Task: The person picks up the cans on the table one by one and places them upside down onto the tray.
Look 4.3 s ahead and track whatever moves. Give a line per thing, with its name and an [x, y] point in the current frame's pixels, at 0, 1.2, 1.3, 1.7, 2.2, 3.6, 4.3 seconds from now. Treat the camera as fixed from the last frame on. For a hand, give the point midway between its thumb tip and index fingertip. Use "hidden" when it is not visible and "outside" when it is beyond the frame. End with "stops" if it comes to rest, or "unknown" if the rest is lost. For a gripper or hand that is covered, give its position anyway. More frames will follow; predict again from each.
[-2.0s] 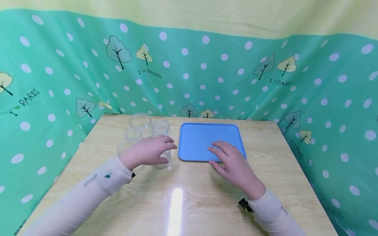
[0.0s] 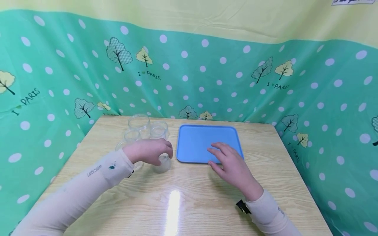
short clear plastic jar: [161, 160] [168, 153] [168, 152] [170, 148] [174, 147] [184, 155] [187, 156]
left hand: [162, 161] [164, 156] [164, 155] [163, 150] [165, 150] [171, 157] [172, 158]

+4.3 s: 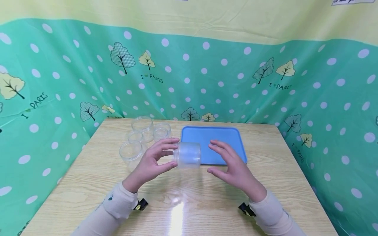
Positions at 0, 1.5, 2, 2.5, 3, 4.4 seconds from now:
short clear plastic jar: [188, 155] [194, 162] [194, 161] [194, 162] [194, 161] [212, 142]
left hand: [174, 158] [181, 164] [180, 164] [180, 165] [179, 163] [184, 172]
right hand: [207, 159] [203, 167] [202, 167] [202, 168] [203, 167] [221, 146]

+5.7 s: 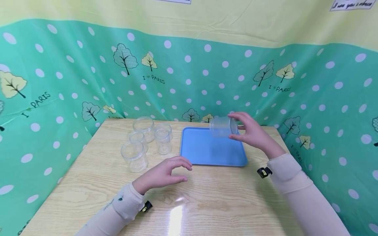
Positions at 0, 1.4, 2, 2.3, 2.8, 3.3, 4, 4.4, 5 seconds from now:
left hand: [187, 177] [183, 182] stops

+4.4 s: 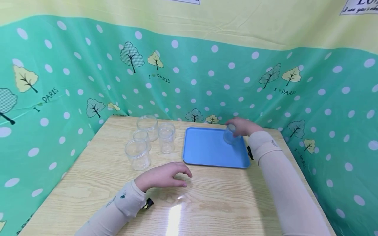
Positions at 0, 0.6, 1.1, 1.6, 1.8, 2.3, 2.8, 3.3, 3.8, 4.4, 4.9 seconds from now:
right hand: [228, 130] [228, 130] [228, 130] [227, 129] [227, 128] [227, 128] [223, 131] [220, 136] [218, 143] [219, 151] [220, 151]

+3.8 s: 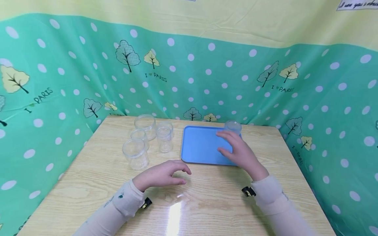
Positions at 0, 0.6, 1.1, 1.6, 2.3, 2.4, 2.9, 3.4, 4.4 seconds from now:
left hand: [186, 179] [185, 179] [185, 178] [185, 177] [179, 172] [176, 170] [156, 153] [145, 145] [140, 152]
right hand: [215, 142] [217, 149] [218, 150] [215, 153] [214, 153] [213, 154] [210, 158] [209, 160] [208, 165]

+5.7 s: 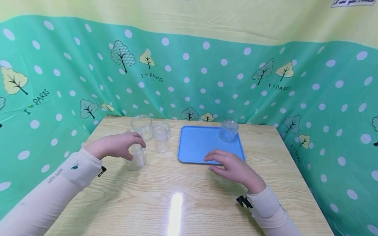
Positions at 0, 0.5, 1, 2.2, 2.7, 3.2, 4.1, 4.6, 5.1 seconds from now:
tall clear plastic jar: [135, 155] [140, 158] [146, 157] [164, 152] [168, 150] [175, 148] [185, 148] [187, 148] [190, 150]
left hand: [134, 155] [136, 155] [141, 155] [153, 151] [155, 151] [159, 149] [167, 150] [169, 150] [172, 152]

